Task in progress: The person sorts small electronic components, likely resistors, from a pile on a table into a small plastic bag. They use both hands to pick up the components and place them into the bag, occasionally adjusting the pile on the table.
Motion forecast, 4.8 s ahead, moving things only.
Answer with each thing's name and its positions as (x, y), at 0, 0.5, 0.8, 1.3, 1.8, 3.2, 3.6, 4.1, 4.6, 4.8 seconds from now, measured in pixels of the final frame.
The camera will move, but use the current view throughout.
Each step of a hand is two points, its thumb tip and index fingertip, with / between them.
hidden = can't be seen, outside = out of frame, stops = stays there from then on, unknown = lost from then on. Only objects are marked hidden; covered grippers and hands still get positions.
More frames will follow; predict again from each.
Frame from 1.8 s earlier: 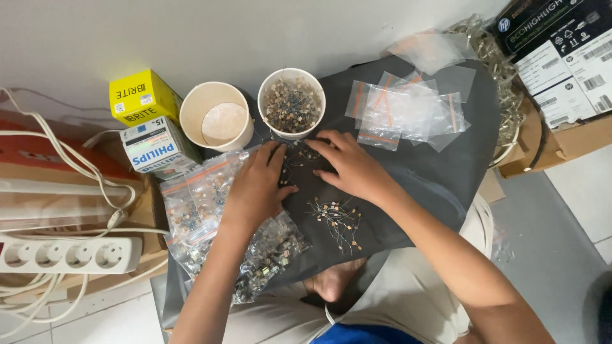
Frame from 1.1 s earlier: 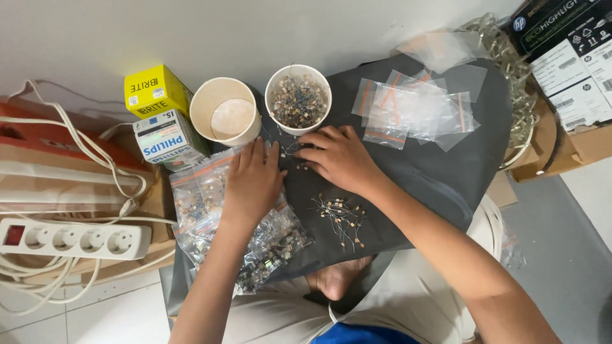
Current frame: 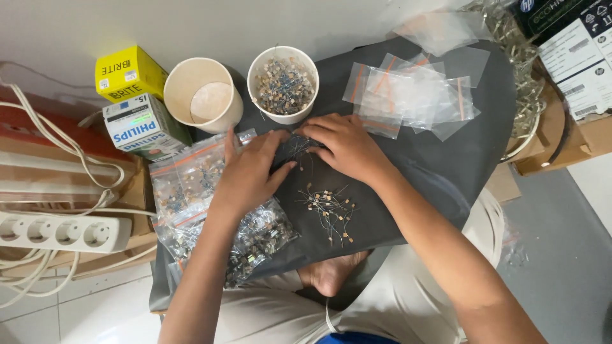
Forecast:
small clear zip bag: (379, 124) (379, 124) (379, 124) (379, 124) (375, 116) (306, 149) (307, 146) (307, 147) (313, 153) (310, 151)
small bunch of wired components: (299, 149) (302, 144) (303, 142) (320, 134) hidden hidden hidden (294, 113) stops
left hand: (291, 166)/(287, 136) (286, 154)/(286, 124) (295, 161)/(293, 126) (312, 146)/(316, 124) (336, 137)/(340, 125) (326, 157)/(303, 101) (322, 163)/(304, 107) (317, 157)/(310, 112) (315, 155)/(312, 121) (313, 157)/(313, 125)
right hand: (310, 148)/(304, 135) (314, 171)/(310, 130) (316, 147)/(304, 131) (363, 95)/(358, 89) (366, 140)/(371, 96) (305, 134)/(308, 136) (311, 136)/(312, 138) (316, 141)/(309, 151) (328, 147)/(317, 158) (321, 147)/(309, 152)

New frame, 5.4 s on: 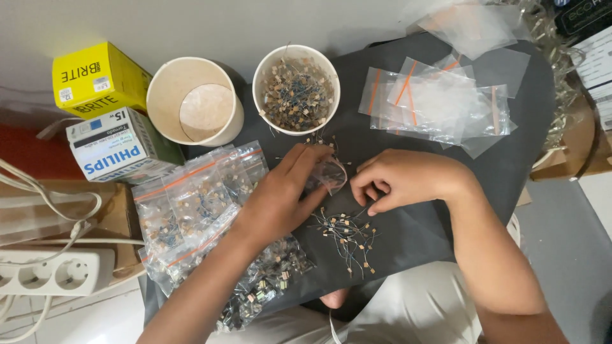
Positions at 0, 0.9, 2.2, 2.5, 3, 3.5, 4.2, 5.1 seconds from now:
tan component with wire leads: (357, 216) (350, 204) (368, 185) (368, 183) (376, 192) (374, 182) (364, 177) (346, 170)
left hand: (326, 186)/(330, 152) (326, 187)/(330, 154) (326, 188)/(331, 157) (326, 189)/(331, 157) (325, 189)/(332, 156) (327, 191)/(332, 158) (325, 195)/(333, 160) (329, 199)/(335, 160)
right hand: (371, 210)/(366, 206) (380, 192)/(379, 190) (391, 174)/(397, 178) (388, 173)/(394, 180) (396, 180)/(406, 185) (399, 170)/(402, 176) (388, 165)/(396, 170) (373, 165)/(371, 161)

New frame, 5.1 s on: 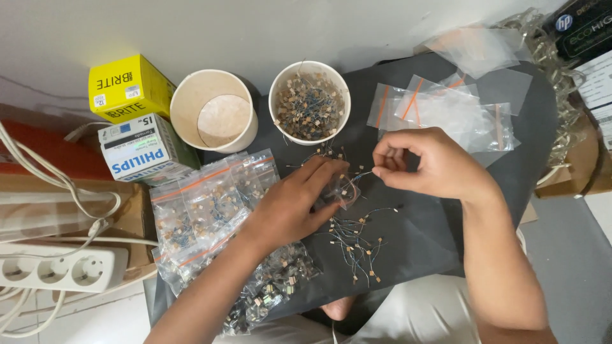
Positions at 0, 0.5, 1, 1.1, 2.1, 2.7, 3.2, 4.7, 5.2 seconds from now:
small clear zip bag: (340, 192) (341, 190) (338, 190) (340, 189) (333, 178) (335, 180) (334, 181) (338, 181) (334, 185)
tan component with wire leads: (356, 179) (347, 179) (342, 189) hidden hidden hidden hidden hidden hidden
tan component with wire leads: hidden hidden hidden hidden (373, 197) (373, 197) (369, 208) (345, 174) (340, 183)
left hand: (339, 205)/(345, 168) (339, 204)/(345, 163) (340, 201)/(349, 160) (339, 201)/(347, 160) (332, 189)/(338, 153) (333, 192)/(342, 156) (333, 192)/(341, 156) (336, 199)/(342, 154) (337, 201)/(345, 157)
right hand: (382, 174)/(380, 171) (367, 175)/(366, 174) (352, 181)/(346, 186) (358, 176)/(347, 180) (375, 184)/(360, 187) (383, 186)/(368, 181) (381, 193)/(379, 193) (362, 166)/(363, 168) (344, 181)/(344, 177)

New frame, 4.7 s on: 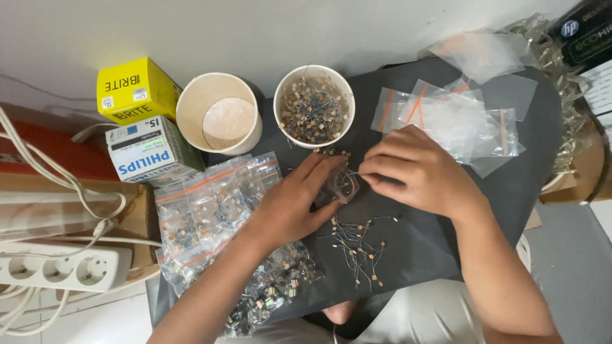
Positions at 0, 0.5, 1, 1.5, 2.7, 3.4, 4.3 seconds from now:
tan component with wire leads: hidden hidden hidden (385, 231) (364, 177) (350, 181) (350, 188)
right hand: (365, 170)/(366, 172) (347, 185)/(347, 181) (385, 213)/(387, 203) (391, 215)/(398, 212) (388, 166)/(388, 161) (363, 168)/(362, 169) (365, 210)/(360, 196)

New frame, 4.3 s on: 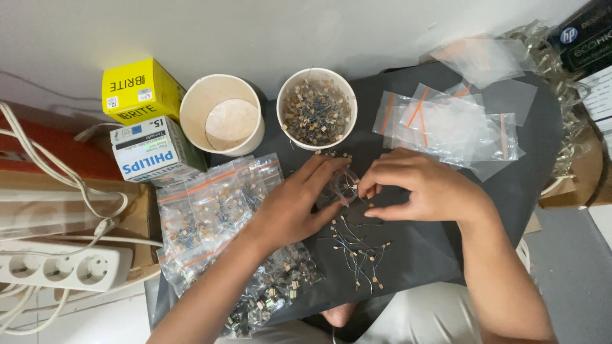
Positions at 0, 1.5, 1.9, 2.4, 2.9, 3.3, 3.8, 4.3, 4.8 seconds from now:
tan component with wire leads: hidden hidden hidden (347, 211) (344, 213) (352, 199) (346, 180) hidden hidden
tan component with wire leads: (365, 225) (365, 225) (365, 225) (365, 225) (365, 225) (365, 225) (365, 225) (365, 225) (357, 214)
right hand: (368, 211)/(363, 197) (363, 184)/(354, 183) (363, 192)/(358, 192) (362, 206)/(359, 203) (354, 208)/(353, 205) (374, 193)/(370, 187) (359, 172)/(356, 171) (369, 187)/(365, 186) (373, 223)/(376, 219)

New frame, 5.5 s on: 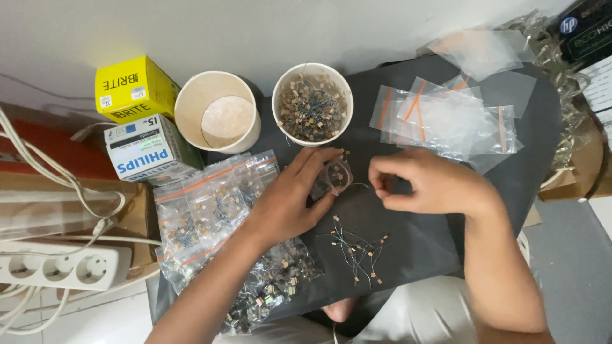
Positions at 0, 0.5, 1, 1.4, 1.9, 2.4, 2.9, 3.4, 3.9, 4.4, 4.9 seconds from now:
tan component with wire leads: (357, 185) (343, 187) hidden hidden hidden hidden hidden hidden hidden hidden hidden
tan component with wire leads: hidden hidden (338, 228) (338, 234) (339, 232) (340, 236) (344, 231) (348, 171) (343, 178) hidden hidden
right hand: (387, 199)/(384, 195) (357, 184)/(354, 179) (346, 220)/(345, 209) (344, 226)/(346, 221) (346, 228)/(345, 223) (343, 233)/(339, 229) (349, 226)/(349, 223) (369, 169)/(368, 160) (356, 176)/(350, 175) (361, 236)/(362, 223) (364, 227)/(367, 224)

